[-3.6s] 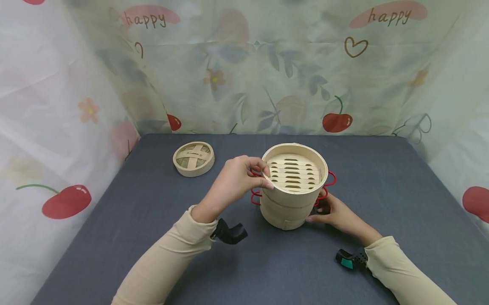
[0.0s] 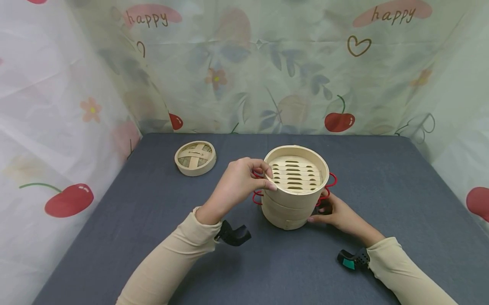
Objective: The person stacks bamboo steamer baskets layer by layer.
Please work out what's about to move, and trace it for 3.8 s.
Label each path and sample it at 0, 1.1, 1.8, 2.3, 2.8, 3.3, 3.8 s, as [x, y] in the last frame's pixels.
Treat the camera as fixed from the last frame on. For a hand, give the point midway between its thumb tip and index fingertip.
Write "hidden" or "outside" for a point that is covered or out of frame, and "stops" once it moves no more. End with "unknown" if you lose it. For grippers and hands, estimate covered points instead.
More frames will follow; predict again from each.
left hand: [273, 183] [273, 185] [273, 185] [273, 184] [273, 180] [265, 176] [248, 162]

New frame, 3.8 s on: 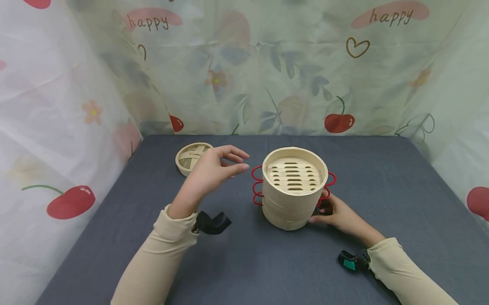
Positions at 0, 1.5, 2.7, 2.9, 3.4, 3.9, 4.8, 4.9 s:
woven bamboo steamer lid: [195, 158] [195, 158] [197, 159] [197, 159] [197, 160] [198, 160] [211, 152] [213, 151]
left hand: [248, 163] [195, 150] [197, 153] [197, 153] [197, 155] [198, 156] [211, 147] [213, 146]

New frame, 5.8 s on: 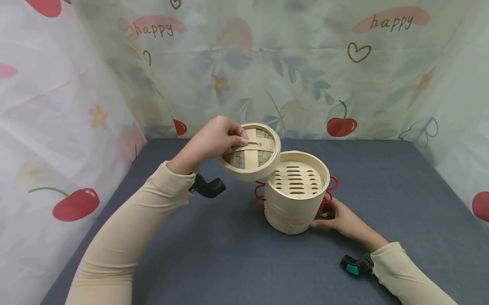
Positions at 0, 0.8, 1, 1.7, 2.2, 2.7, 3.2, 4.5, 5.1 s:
woven bamboo steamer lid: [250, 152] [273, 157] [278, 158] [292, 163] [297, 164] stops
left hand: [247, 144] [269, 149] [274, 150] [287, 154] [293, 155] [294, 157] stops

